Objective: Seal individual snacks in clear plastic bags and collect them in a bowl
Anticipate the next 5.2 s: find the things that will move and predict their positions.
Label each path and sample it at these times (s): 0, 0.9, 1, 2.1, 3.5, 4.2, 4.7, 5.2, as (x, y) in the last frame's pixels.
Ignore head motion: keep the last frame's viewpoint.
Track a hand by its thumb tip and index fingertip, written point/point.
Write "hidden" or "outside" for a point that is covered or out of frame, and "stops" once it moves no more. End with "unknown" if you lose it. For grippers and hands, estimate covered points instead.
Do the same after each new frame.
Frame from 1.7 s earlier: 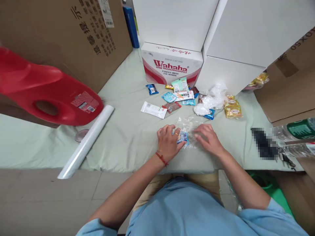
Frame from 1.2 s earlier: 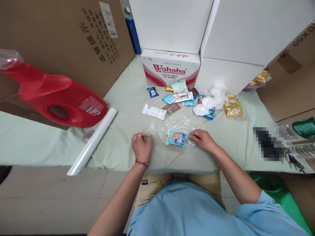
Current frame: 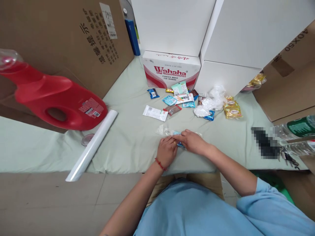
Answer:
clear plastic wrap sheet: (176, 135) (187, 138) (188, 137) (181, 136) (234, 108) stops
blue and dark square snack packet stack: (179, 140) (182, 139) (182, 138) (179, 137) (234, 108) stops
clear plastic wrap sheet: (201, 111) (201, 111) (201, 111) (201, 111) (205, 109) (202, 126) (200, 126) (207, 105)
dark blue cookie packet: (210, 116) (210, 116) (210, 116) (210, 116) (210, 119) (201, 112) (181, 98) (185, 99)
dark brown snack packet: (201, 100) (201, 100) (201, 100) (201, 100) (201, 100) (198, 109) (177, 104) (180, 101)
left hand: (176, 144)/(181, 141) (178, 138)/(179, 133) (181, 142)/(183, 137) (165, 169)/(171, 166) (198, 117)/(204, 106) (203, 137)/(207, 131) (202, 138)/(206, 132) (207, 105)/(204, 101)
right hand: (181, 140)/(173, 136) (180, 147)/(175, 144) (182, 149)/(176, 146) (164, 147)/(170, 137) (213, 123)/(209, 119) (200, 111)/(202, 106) (179, 101)/(184, 93) (238, 128)/(234, 127)

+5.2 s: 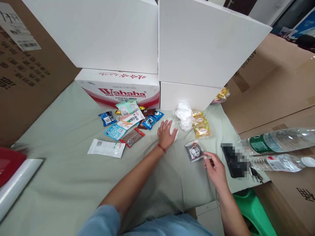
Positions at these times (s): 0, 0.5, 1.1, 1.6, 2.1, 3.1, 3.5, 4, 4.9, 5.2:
clear plastic wrap sheet: (173, 130) (174, 131) (172, 152) (170, 163) (161, 165) (165, 161) (175, 164) (164, 166) (168, 171) (173, 177)
left hand: (175, 128)/(172, 123) (142, 175)/(144, 174) (155, 174)/(156, 168) (160, 174)/(158, 164) (159, 167)/(160, 162) (169, 164)/(164, 167) (165, 171)/(161, 173) (159, 177)/(154, 181) (154, 172)/(155, 168) (163, 165)/(164, 162)
right hand: (205, 156)/(203, 153) (190, 141)/(187, 141) (177, 159)/(181, 162) (178, 164)/(179, 162) (166, 171)/(168, 168) unknown

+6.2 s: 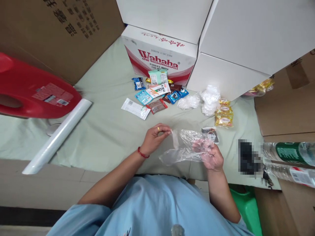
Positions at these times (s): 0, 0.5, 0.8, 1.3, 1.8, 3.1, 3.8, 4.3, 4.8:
clear plastic wrap sheet: (187, 146) (166, 145) (166, 148) (160, 144) (170, 137) (151, 140) (148, 130) (150, 143) (152, 142)
left hand: (172, 132)/(172, 132) (141, 134)/(148, 133) (146, 149)/(148, 148) (136, 137)/(131, 142) (154, 146)/(158, 145) (114, 141)/(121, 142) (120, 144)/(125, 146) (119, 134)/(119, 138) (121, 144)/(124, 145)
right hand: (206, 151)/(205, 149) (190, 140)/(191, 140) (190, 139)/(191, 139) (186, 139)/(185, 140) (189, 145)/(188, 138) (184, 129)/(188, 125) (153, 141)/(155, 141) (174, 147)/(175, 150) (172, 138)/(172, 135)

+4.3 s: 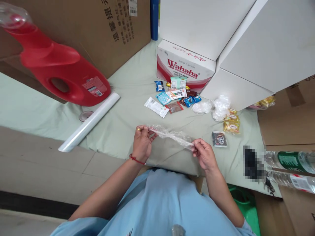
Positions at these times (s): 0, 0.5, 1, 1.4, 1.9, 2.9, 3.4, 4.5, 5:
clear plastic wrap sheet: (171, 136) (177, 134) (163, 136) (163, 137) (175, 145) (176, 141) (173, 141) stops
red-edged brown snack packet: (174, 108) (174, 108) (174, 108) (174, 108) (174, 108) (174, 108) (175, 108) (175, 133) (175, 133)
left hand: (149, 125)/(145, 129) (156, 132)/(154, 134) (144, 133)/(145, 133) (159, 134)/(159, 138) (157, 131)/(154, 134) (162, 144)/(164, 132) (163, 150)/(164, 133) (159, 151)/(160, 129) (160, 147)/(160, 128)
right hand: (194, 141)/(192, 145) (196, 131)/(193, 130) (175, 133)/(175, 136) (167, 137)/(165, 139) (198, 132)/(198, 137) (191, 133)/(187, 133) (177, 113)/(173, 106) (172, 106)/(171, 104) (172, 100)/(172, 99)

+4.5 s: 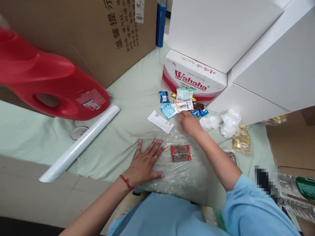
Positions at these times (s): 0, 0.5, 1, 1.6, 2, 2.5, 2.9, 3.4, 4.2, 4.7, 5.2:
clear plastic wrap sheet: (178, 161) (178, 161) (178, 161) (178, 161) (180, 150) (178, 146) (179, 147) (175, 149) (169, 148) (176, 154) (177, 156)
red-edged brown snack packet: (181, 153) (181, 153) (181, 153) (181, 153) (181, 153) (181, 153) (175, 152) (172, 152) hidden hidden hidden
light blue square snack packet: (168, 111) (173, 110) (178, 128) (187, 156) (187, 156) (187, 156) (186, 152) (183, 154) (184, 153) (180, 157) (179, 156)
left hand: (164, 176)/(165, 148) (164, 171)/(166, 148) (161, 168)/(164, 150) (154, 184)/(164, 164) (158, 163)/(159, 164) (145, 158)/(148, 152) (173, 168)/(180, 166) (174, 171)/(181, 166) (179, 160)/(181, 155) (173, 162)/(177, 162) (166, 156)/(162, 154)
right hand: (180, 122)/(178, 119) (180, 115)/(178, 113) unknown

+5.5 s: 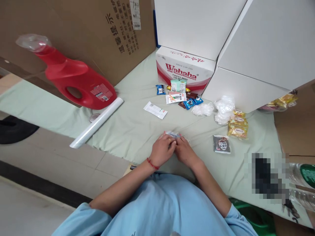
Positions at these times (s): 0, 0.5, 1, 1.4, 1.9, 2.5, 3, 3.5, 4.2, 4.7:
clear plastic wrap sheet: (173, 136) (176, 140) (166, 136) (170, 136) (216, 129) stops
red-edged brown snack packet: hidden hidden (164, 137) (168, 136) (216, 129) stops
crumpled clear plastic wad: hidden hidden hidden (198, 109) (198, 109) (196, 109) (182, 134) (171, 144) (170, 145) (170, 147)
crumpled clear plastic wad: hidden hidden hidden (200, 109) (200, 109) (199, 108) (185, 133) (194, 137) (193, 113) (193, 113)
left hand: (172, 142)/(175, 142) (174, 147)/(178, 142) (166, 156)/(171, 151) (143, 153)/(146, 150) (148, 149)/(150, 147) (147, 150)/(150, 147) (160, 147)/(162, 148) (172, 141)/(169, 144) (170, 144)/(167, 145) (171, 145)/(167, 146)
right hand: (174, 148)/(166, 145) (187, 143)/(190, 139) (167, 136)/(169, 135) (169, 141)/(171, 132) (225, 131)/(225, 126) (201, 115)/(197, 111) (188, 135)/(191, 136) (202, 136)/(205, 136) (259, 168)/(278, 174) (252, 166)/(266, 173)

